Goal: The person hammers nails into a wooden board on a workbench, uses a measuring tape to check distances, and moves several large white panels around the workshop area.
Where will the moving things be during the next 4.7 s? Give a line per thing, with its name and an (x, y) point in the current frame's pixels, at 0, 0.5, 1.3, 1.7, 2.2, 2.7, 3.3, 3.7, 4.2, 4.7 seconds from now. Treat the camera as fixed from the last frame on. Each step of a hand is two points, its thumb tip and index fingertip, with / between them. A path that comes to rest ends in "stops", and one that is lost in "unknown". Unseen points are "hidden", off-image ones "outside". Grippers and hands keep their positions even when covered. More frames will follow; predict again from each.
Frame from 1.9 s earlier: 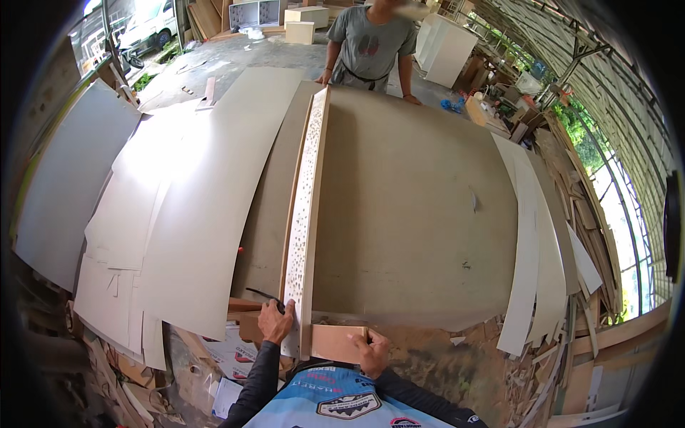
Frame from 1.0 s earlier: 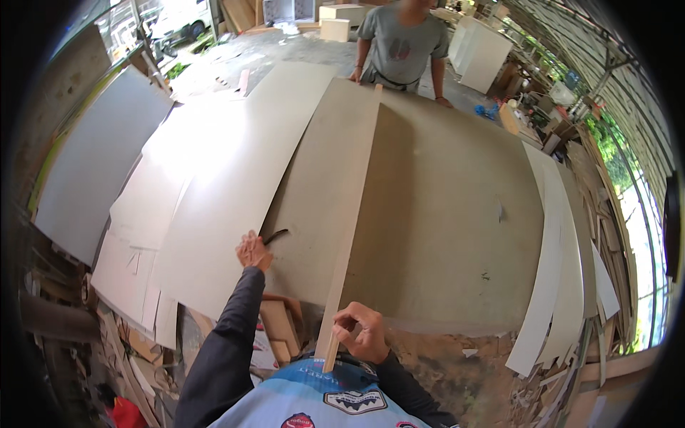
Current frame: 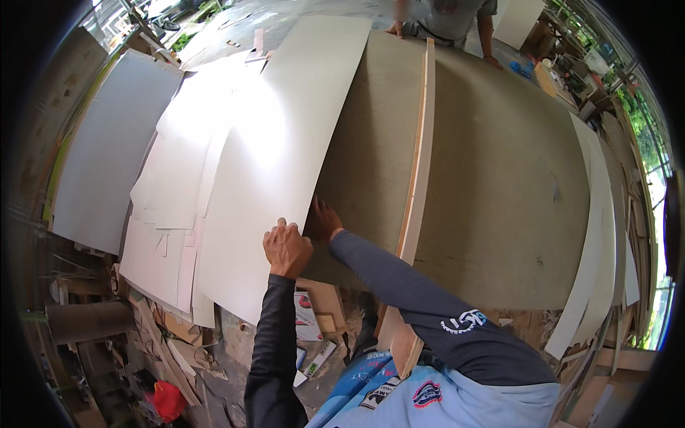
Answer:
long wooden T-shaped jig board with nail holes: (420, 171) (420, 171) (421, 180) (419, 180) (418, 179) (418, 180) (404, 191) (397, 254) (401, 244) (379, 235)
claw hammer with black and red handle: (344, 219) (386, 216) (416, 266) (419, 268) (407, 269) (394, 269) (422, 265) (430, 245) (440, 181) (416, 177)
black tape measure with yellow blade: hidden hidden (360, 299) (352, 301) (350, 301) (353, 300) (329, 330) (313, 397) (306, 401) (303, 402)
large white laminate panel: (273, 155) (286, 154) (287, 168) stops
left hand: (300, 240)/(293, 238) (310, 252)/(305, 251) (384, 284)/(369, 290) (373, 283)/(366, 289) (372, 284)/(366, 289) (375, 283)/(370, 288) (351, 323)/(349, 321) (330, 393)/(321, 393) (322, 399)/(316, 398) (321, 397)/(317, 395)
right hand: (306, 224)/(306, 204) (392, 242)/(386, 221) (418, 267)/(409, 272) (427, 262)/(414, 271) (414, 261)/(402, 265) (400, 261)/(391, 266) (426, 257)/(419, 265) (435, 238)/(428, 246) (442, 174)/(435, 180) (419, 173)/(410, 182)

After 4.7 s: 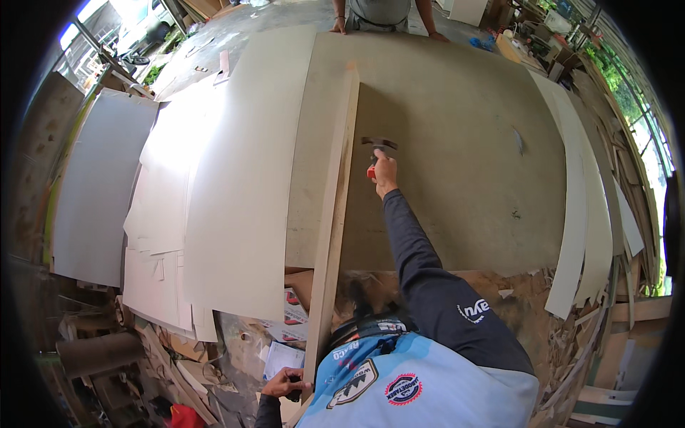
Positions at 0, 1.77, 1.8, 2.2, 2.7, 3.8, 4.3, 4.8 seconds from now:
long wooden T-shaped jig board with nail holes: (334, 209) (316, 203) (319, 201) (309, 198) (320, 180) (402, 184) (405, 166) (406, 157)
claw hammer with black and red handle: (377, 156) (351, 219) (347, 219) (357, 235) (393, 308) (479, 314) (471, 299) (471, 295)
black tape measure with yellow blade: (293, 392) (295, 374) (296, 373) (288, 367) (318, 330) (403, 318) (391, 297) (381, 276)
left hand: (310, 385)/(308, 384) (312, 371)/(310, 368) (312, 370)/(310, 368) (305, 364)/(304, 362) (337, 320)/(330, 317) (416, 296)/(415, 295) (398, 269)/(404, 271) (380, 258)/(386, 261)
right hand: (378, 151)/(372, 162) (341, 209)/(338, 219) (339, 211)/(337, 220) (348, 242)/(352, 242) (392, 330)/(386, 319) (469, 318)/(472, 322) (465, 296)/(466, 301) (477, 290)/(472, 295)

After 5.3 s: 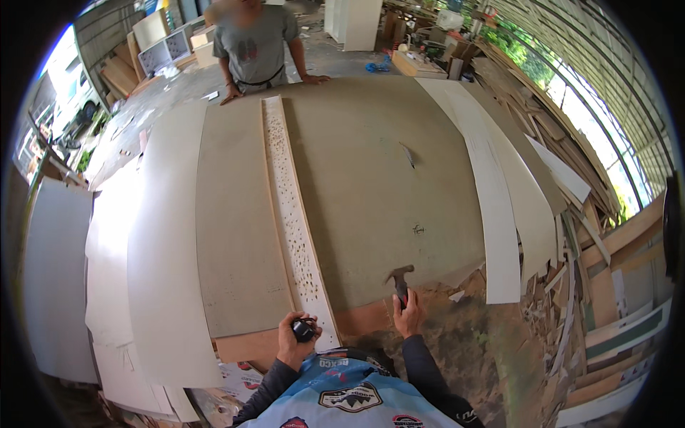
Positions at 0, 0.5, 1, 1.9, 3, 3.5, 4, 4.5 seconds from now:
long wooden T-shaped jig board with nail holes: (289, 209) (289, 209) (289, 209) (289, 209) (285, 174) (281, 181) (277, 193) (287, 199)
claw hammer with black and red handle: (401, 288) (373, 283) (390, 272) stops
black tape measure with yellow blade: (303, 330) (339, 323) (433, 299) (460, 226) (451, 159) stops
left hand: (299, 313)/(305, 317) (333, 310)/(340, 307) (420, 298)/(422, 293) (382, 230)/(381, 222) (296, 192)/(296, 186) (317, 264)/(278, 257) (324, 299)/(286, 293) (332, 298)/(295, 292)
right hand: (396, 297)/(407, 290) (378, 298)/(383, 274) (433, 310)/(427, 285) (453, 237)/(453, 225) (448, 166)/(445, 161) stops

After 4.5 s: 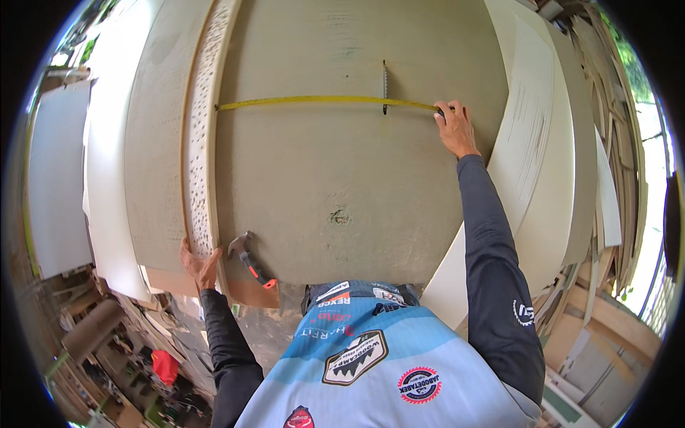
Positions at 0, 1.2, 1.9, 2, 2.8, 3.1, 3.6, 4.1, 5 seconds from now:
long wooden T-shaped jig board with nail holes: (200, 123) (213, 127) (213, 133) (214, 134) (214, 134) (215, 135) (215, 136) (215, 137) (217, 129)
black tape measure with yellow blade: (444, 111) (432, 102) (433, 105) (433, 105) (434, 108) (432, 107) stops
left hand: (217, 250)/(184, 238) (234, 251)/(196, 239) (235, 252)/(198, 239) stops
right hand: (438, 117)/(438, 107) (425, 108)/(425, 98) stops

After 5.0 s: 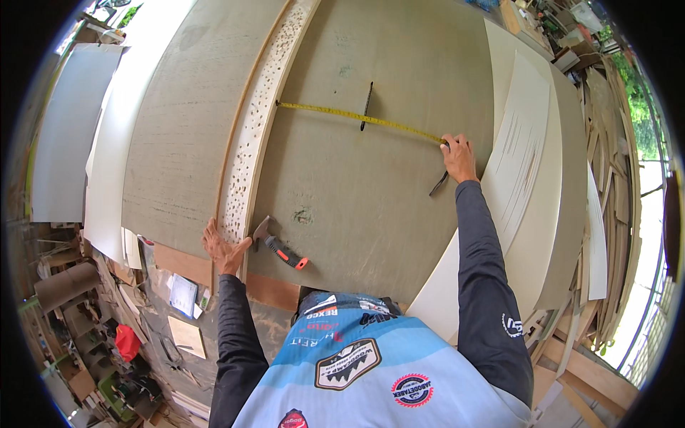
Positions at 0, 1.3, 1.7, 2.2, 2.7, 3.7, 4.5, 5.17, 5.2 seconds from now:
long wooden T-shaped jig board with nail holes: (255, 120) (256, 122) (258, 123) (260, 118) (266, 119) (263, 137) (259, 135) (279, 128) (279, 129)
claw hammer with black and red handle: (279, 247) (279, 247) (279, 247) (279, 247) (279, 247) (298, 235) (332, 298) (333, 290) (333, 289)
black tape measure with yellow blade: (447, 144) (447, 145) (448, 145) (450, 148) (401, 224) (166, 217) (157, 180) stops
left hand: (246, 240)/(213, 218) (246, 240)/(215, 218) (248, 239)/(216, 219) (252, 236)/(217, 216) (269, 228)/(231, 210) (176, 208)/(173, 206) (223, 177)/(203, 158) (279, 183)/(260, 154) (280, 183)/(260, 155)
right hand: (444, 147)/(445, 139) (441, 148)/(443, 139) (443, 147)/(444, 140) (444, 151)/(446, 143) (397, 219)/(404, 208) (306, 244)/(313, 228) (323, 296)/(339, 301) (321, 287)/(336, 292) (321, 287)/(336, 292)

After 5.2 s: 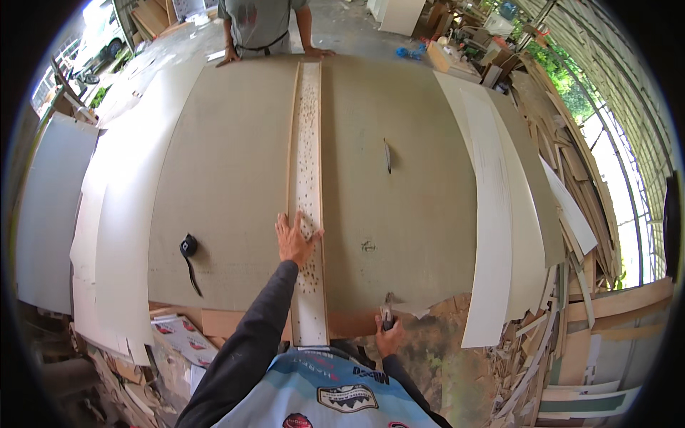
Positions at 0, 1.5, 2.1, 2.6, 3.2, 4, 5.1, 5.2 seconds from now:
long wooden T-shaped jig board with nail holes: (307, 189) (307, 199) (307, 199) (305, 194) (309, 185) (309, 184) (308, 173) (307, 173)
claw hammer with black and red handle: (387, 317) (347, 287) (320, 285) (319, 284) (326, 188) (320, 166) (318, 108) (319, 106)
left hand: (322, 233)/(297, 212) (314, 224)/(282, 204) stops
right hand: (377, 319)/(390, 320) (346, 297)/(350, 287) (324, 296)/(323, 279) (323, 293)/(326, 281) (326, 197)/(334, 198) (322, 173)/(332, 172) (316, 112)/(327, 114) (318, 110)/(329, 112)

